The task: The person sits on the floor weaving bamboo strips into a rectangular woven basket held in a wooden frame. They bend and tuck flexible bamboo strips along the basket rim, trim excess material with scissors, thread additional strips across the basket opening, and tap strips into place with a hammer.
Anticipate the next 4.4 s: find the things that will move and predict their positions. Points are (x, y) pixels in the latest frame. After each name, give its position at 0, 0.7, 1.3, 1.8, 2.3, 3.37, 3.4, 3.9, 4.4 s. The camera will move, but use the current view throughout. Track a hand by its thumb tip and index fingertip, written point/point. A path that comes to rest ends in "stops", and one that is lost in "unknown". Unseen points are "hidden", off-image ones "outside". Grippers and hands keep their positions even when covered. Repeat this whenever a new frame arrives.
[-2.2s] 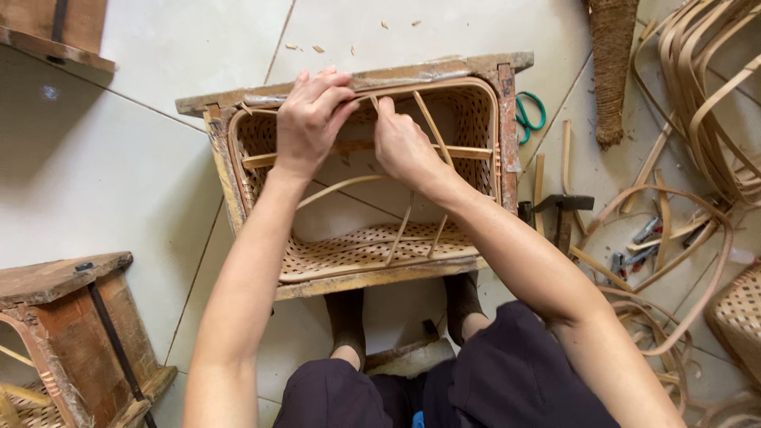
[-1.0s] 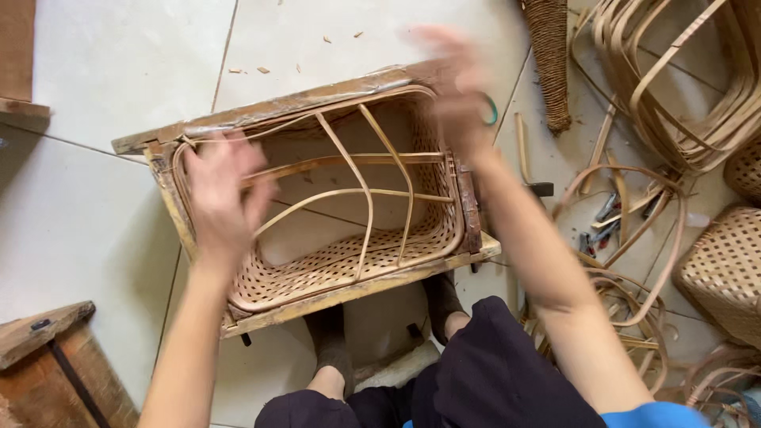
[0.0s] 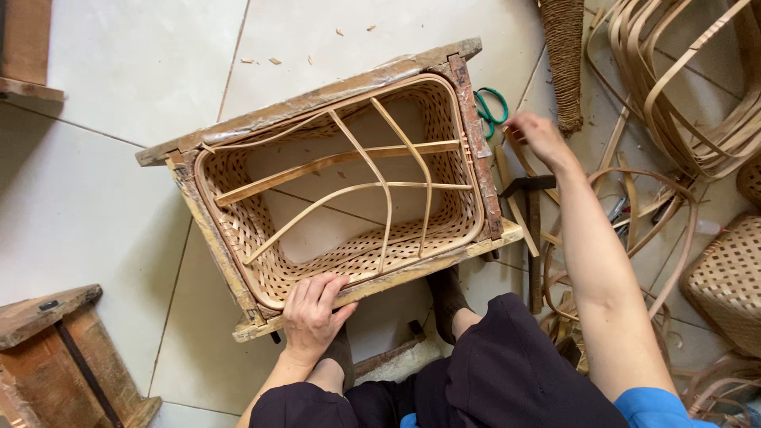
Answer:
woven basket in wooden frame: (339, 190) (348, 183) (348, 182) (346, 184) (345, 184) (345, 198) (345, 196) (348, 191) (351, 179)
short bamboo strip: (523, 160) (343, 217) (356, 216) (366, 210) (356, 202) (347, 189) stops
short bamboo strip: (514, 204) (514, 204) (514, 204) (514, 204) (514, 204) (514, 204) (514, 204) (502, 171) (319, 213)
left hand: (351, 304)/(344, 279) (360, 291)/(349, 272) (343, 231)/(329, 226) (284, 127)/(278, 118) (263, 139)/(259, 122) (238, 147)/(232, 145) (236, 148)/(230, 145) (239, 142)/(231, 142) (256, 129)/(247, 124)
right hand: (507, 121)/(501, 126) (345, 94)/(338, 102) (329, 115)/(329, 120) (327, 135)/(333, 133) (301, 138)/(294, 100) (418, 91)/(418, 69) (458, 86)/(459, 74) (510, 106)/(515, 111) (338, 93)/(331, 89)

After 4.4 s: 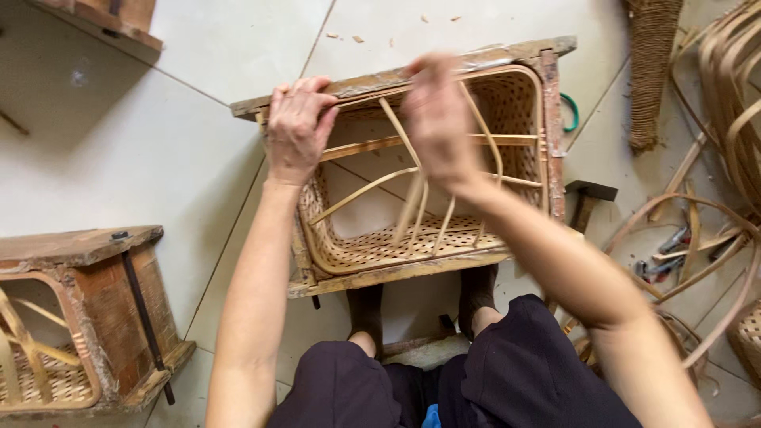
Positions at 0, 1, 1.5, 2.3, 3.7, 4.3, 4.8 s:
woven basket in wooden frame: (416, 169) (421, 169) (407, 173) (402, 176) (408, 177) (398, 164) (409, 160)
hammer: (585, 208) (585, 208) (585, 208) (637, 169) (638, 139) (575, 283) (476, 286)
short bamboo strip: (415, 190) (384, 198) (380, 179) stops
left hand: (335, 107)/(329, 101) (337, 105)/(334, 100) (379, 116)/(398, 92) (360, 100)/(381, 98) (335, 132)/(338, 104) (310, 253)/(289, 218) (317, 245)/(294, 211)
right hand: (431, 80)/(423, 76) (355, 130)/(356, 116) (598, 189)/(617, 174) (575, 169)/(596, 131) (571, 166)/(589, 120) (563, 285)/(566, 266) (496, 284)/(477, 256)

